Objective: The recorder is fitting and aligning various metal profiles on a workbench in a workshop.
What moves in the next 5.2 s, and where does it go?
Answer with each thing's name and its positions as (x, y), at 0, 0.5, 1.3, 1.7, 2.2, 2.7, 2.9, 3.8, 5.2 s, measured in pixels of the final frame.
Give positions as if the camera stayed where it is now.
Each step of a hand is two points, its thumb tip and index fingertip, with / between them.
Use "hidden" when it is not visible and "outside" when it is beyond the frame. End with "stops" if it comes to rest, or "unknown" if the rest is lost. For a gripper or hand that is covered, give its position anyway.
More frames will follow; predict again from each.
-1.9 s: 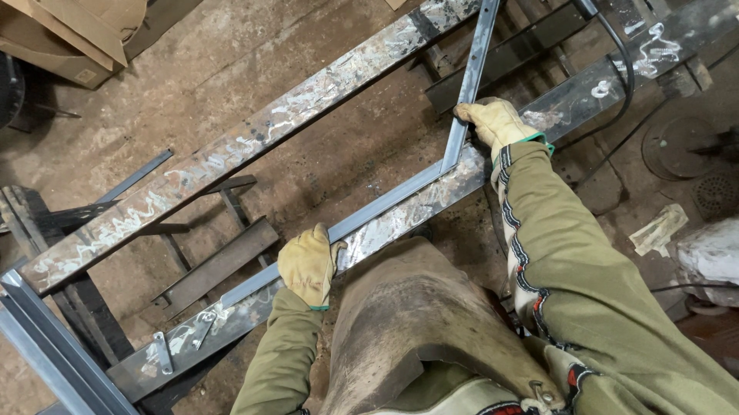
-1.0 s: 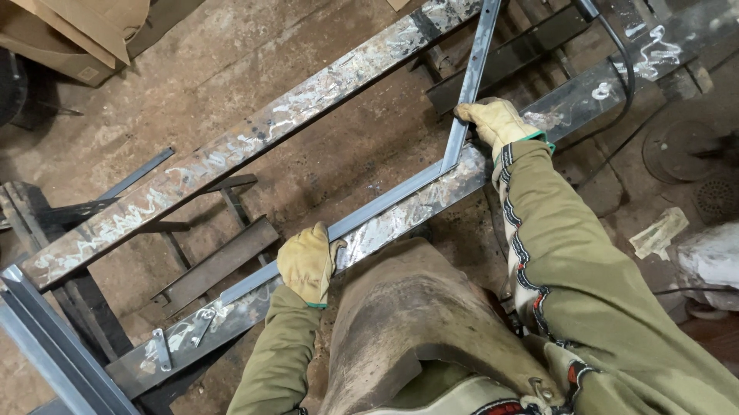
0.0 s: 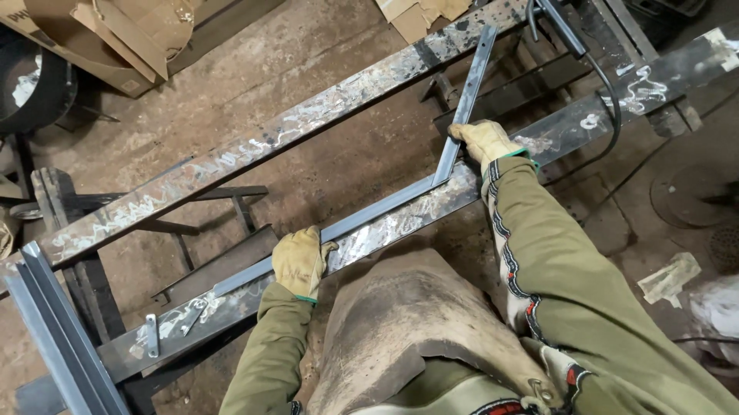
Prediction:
long blue-gray steel angle profile: (326, 235) (325, 235) (322, 235) (322, 236) (339, 224) (338, 223) (341, 224) (333, 238) (339, 238)
short steel angle profile with holes: (465, 105) (470, 102) (472, 102) (462, 99) (441, 95) (385, 151) (385, 151) (472, 112) (483, 107)
left hand: (337, 246)/(313, 240) (336, 246)/(315, 236) (332, 245)/(311, 241) (335, 245)/(314, 241) (328, 238)/(315, 235) (315, 235)/(313, 231) (320, 237)/(315, 231) (346, 244)/(333, 231) (350, 248)/(331, 228)
right hand: (451, 129)/(462, 140) (445, 132)/(463, 143) (443, 140)/(444, 147) (446, 138)/(446, 144) (443, 150)/(469, 128) (359, 231)/(359, 202) (361, 233)/(365, 211) (460, 138)/(472, 151) (468, 135)/(467, 141)

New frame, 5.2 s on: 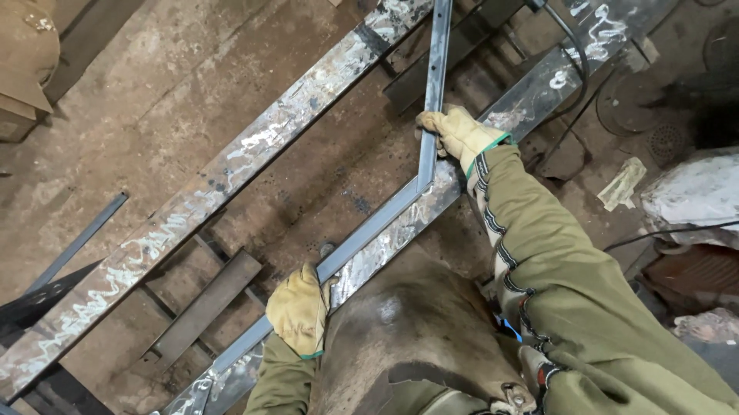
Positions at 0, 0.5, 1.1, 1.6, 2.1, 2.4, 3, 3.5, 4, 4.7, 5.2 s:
long blue-gray steel angle profile: (321, 271) (321, 270) (320, 275) (292, 287) (268, 228) (267, 282) (246, 354) (253, 348) (259, 306) (323, 219) (295, 300)
short steel angle profile with holes: (435, 89) (431, 89) (429, 97) (437, 85) (251, 258) (269, 321) (244, 387) (261, 359) (280, 307) (319, 276) (474, 128)
long paint-marked rusty steel beam: (274, 131) (274, 131) (274, 131) (274, 131) (274, 131) (274, 131) (209, 192) (236, 176) (246, 158) stops
left hand: (336, 279)/(309, 263) (334, 280)/(310, 264) (333, 281)/(310, 269) (305, 290)/(282, 289) (307, 260)/(298, 249) (303, 319)/(300, 306) (297, 363)/(291, 354) (304, 357)/(302, 353) (314, 332)/(310, 329) (332, 271)/(317, 265) (307, 308)/(286, 295)
right hand: (423, 115)/(424, 122) (421, 114)/(423, 125) (416, 118)/(423, 129) (422, 114)/(426, 118) (306, 308)/(281, 263) (303, 257)/(284, 216) (242, 196)/(219, 168) (310, 142)/(278, 96) (342, 108)/(324, 74) (339, 244)/(327, 241) (471, 84)/(459, 94)

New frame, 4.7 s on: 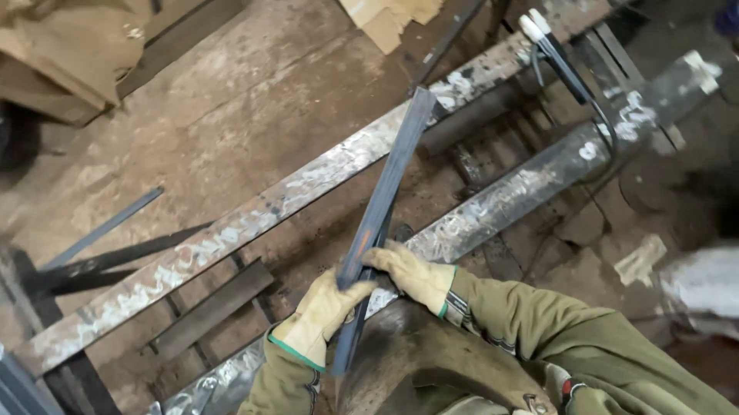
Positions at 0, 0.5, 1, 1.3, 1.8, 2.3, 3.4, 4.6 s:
long blue-gray steel angle profile: (367, 236) (327, 308) (332, 304) (329, 299) (324, 302) (323, 301) (336, 313) (350, 330)
short steel angle profile with holes: (365, 288) (523, 177) (489, 159) (486, 146) (474, 134) (475, 135) (486, 155) (488, 172)
left hand: (370, 286)/(352, 278) (337, 318)/(319, 302) (340, 311)/(321, 289) (332, 311)/(316, 283) (328, 310)/(322, 290) (339, 310)/(320, 283) (335, 323)/(330, 302) (362, 333)/(350, 310)
right hand: (373, 263)/(361, 258) (523, 139)/(509, 145) (489, 128)/(480, 127) (484, 122)/(478, 119) (482, 99)/(474, 97) (483, 104)/(477, 99) (493, 124)/(488, 124) (496, 148)/(493, 148)

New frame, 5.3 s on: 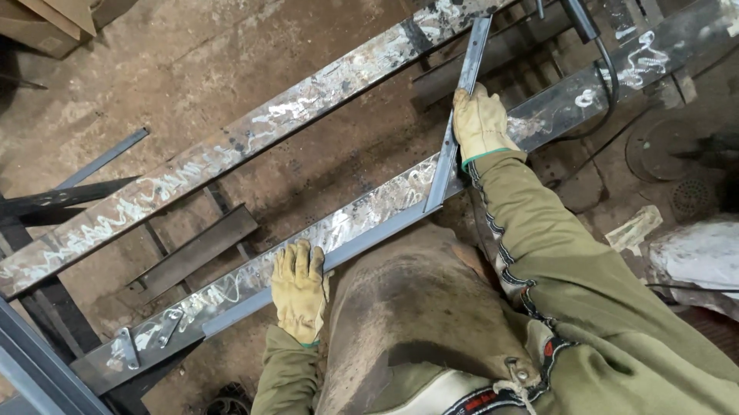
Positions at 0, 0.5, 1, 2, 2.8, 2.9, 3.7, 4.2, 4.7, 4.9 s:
short steel angle profile with holes: (458, 113) (467, 117) (470, 118) (473, 115) (472, 119) (472, 116) (468, 109) (473, 104) (465, 103) (474, 98)
left hand: (331, 273)/(319, 248) (331, 272)/(319, 247) (331, 272)/(319, 248) (327, 272)/(317, 248) (327, 273)/(317, 250) (327, 273)/(317, 250) (329, 270)/(314, 246) (317, 273)/(317, 251) (316, 274)/(318, 254) (312, 277)/(315, 255)
right hand: (459, 90)/(471, 91) (473, 95)/(498, 77) (478, 98)/(503, 76) (477, 99)/(505, 77) (476, 103)/(504, 80) (475, 100)/(502, 77) (479, 94)/(497, 70) (481, 87)/(505, 63) (470, 91)/(495, 64) (480, 83)/(505, 57)

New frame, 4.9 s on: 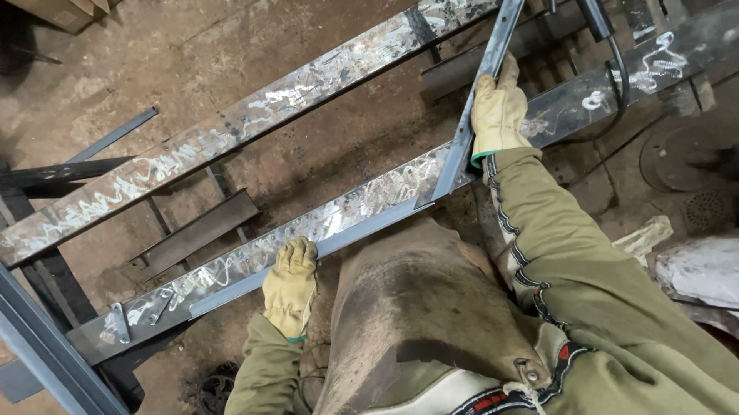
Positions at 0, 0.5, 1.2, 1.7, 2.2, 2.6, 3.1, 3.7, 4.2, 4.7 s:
long blue-gray steel angle profile: (307, 254) (308, 253) (298, 241) (297, 239) stops
short steel angle profile with holes: (478, 92) (481, 91) (458, 78) (454, 82) (455, 83) (451, 86) stops
left hand: (305, 267)/(310, 245) (306, 259)/(311, 235) (306, 254)/(306, 233) (301, 253)/(301, 233) (301, 247)/(301, 233) (301, 245)/(301, 239) (303, 244)/(299, 236) (300, 241)/(296, 233) stops
right hand: (484, 77)/(512, 51) (491, 64)/(519, 37) (470, 55)/(491, 33) (464, 60)/(487, 39) (465, 64)/(490, 45) (459, 71)/(483, 55) (449, 77)/(465, 60) (455, 73)/(471, 56) (453, 77)/(475, 58) (447, 83)/(477, 57)

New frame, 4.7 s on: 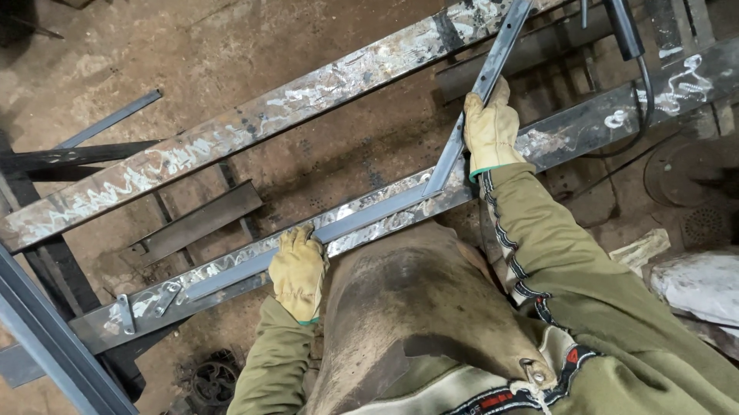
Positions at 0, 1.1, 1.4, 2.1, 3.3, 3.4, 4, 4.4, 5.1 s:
long blue-gray steel angle profile: (306, 241) (310, 238) (307, 238) (321, 234) (310, 237) stops

